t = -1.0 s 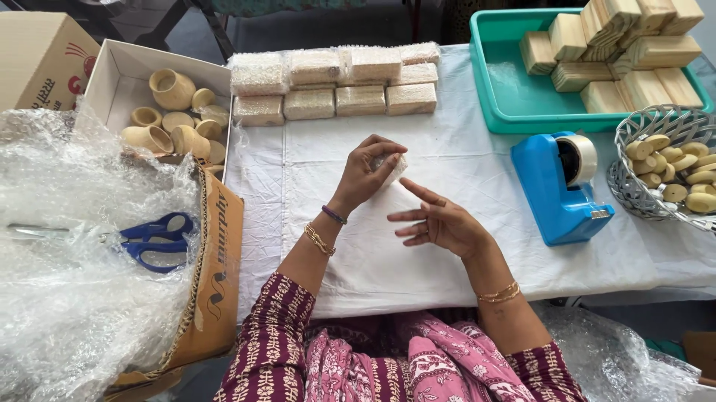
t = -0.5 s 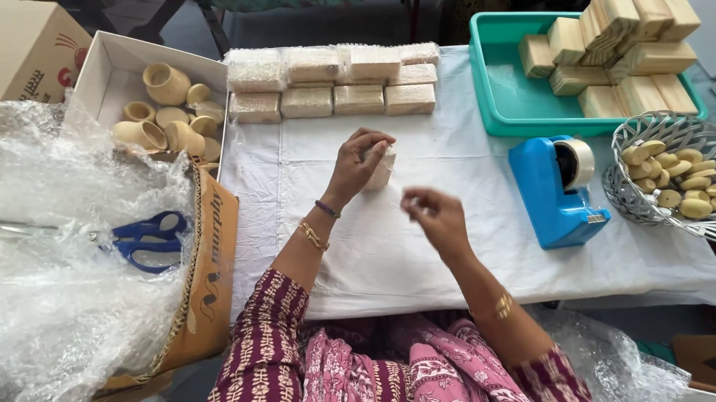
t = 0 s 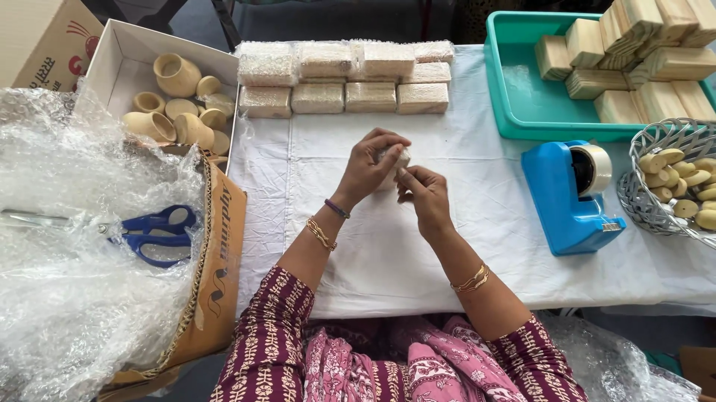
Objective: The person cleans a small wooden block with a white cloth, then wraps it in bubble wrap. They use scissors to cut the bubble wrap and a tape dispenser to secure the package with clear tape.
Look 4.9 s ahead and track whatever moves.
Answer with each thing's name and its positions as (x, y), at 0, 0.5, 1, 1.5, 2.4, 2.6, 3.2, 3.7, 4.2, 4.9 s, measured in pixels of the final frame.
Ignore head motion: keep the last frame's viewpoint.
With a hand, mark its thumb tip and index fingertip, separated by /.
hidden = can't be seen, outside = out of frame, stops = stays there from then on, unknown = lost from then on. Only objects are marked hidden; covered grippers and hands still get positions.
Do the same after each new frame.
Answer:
left hand: (399, 146)/(408, 143) (404, 152)/(410, 147) (404, 163)/(393, 124) (404, 161)/(399, 137) (404, 157)/(390, 118) (407, 161)/(390, 120) (411, 163)/(399, 138) (410, 163)/(399, 138) (391, 145)/(390, 145) (385, 194)/(385, 147)
right hand: (401, 168)/(397, 177) (395, 177)/(409, 180) (637, 215)/(636, 208) (612, 213)/(615, 217) (615, 239)/(617, 239) (604, 249)/(610, 252) (406, 154)/(405, 152) (404, 152)/(418, 139) (384, 163)/(403, 157) (407, 199)/(412, 146)

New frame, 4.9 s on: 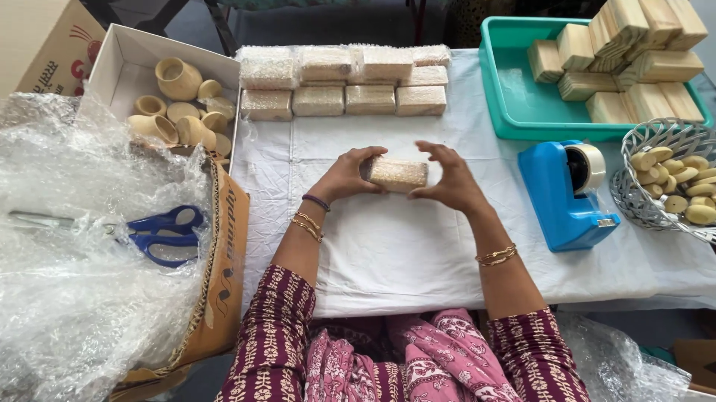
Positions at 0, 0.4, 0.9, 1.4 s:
bubble-wrapped wooden block: (398, 174) (402, 173) (420, 143) (456, 70)
left hand: (387, 196)/(386, 150) (385, 199)/(387, 160) (389, 212)/(379, 139) (395, 215)/(386, 144)
right hand: (408, 200)/(413, 148) (418, 193)/(423, 160) (433, 161)/(446, 129) (470, 89)/(482, 62)

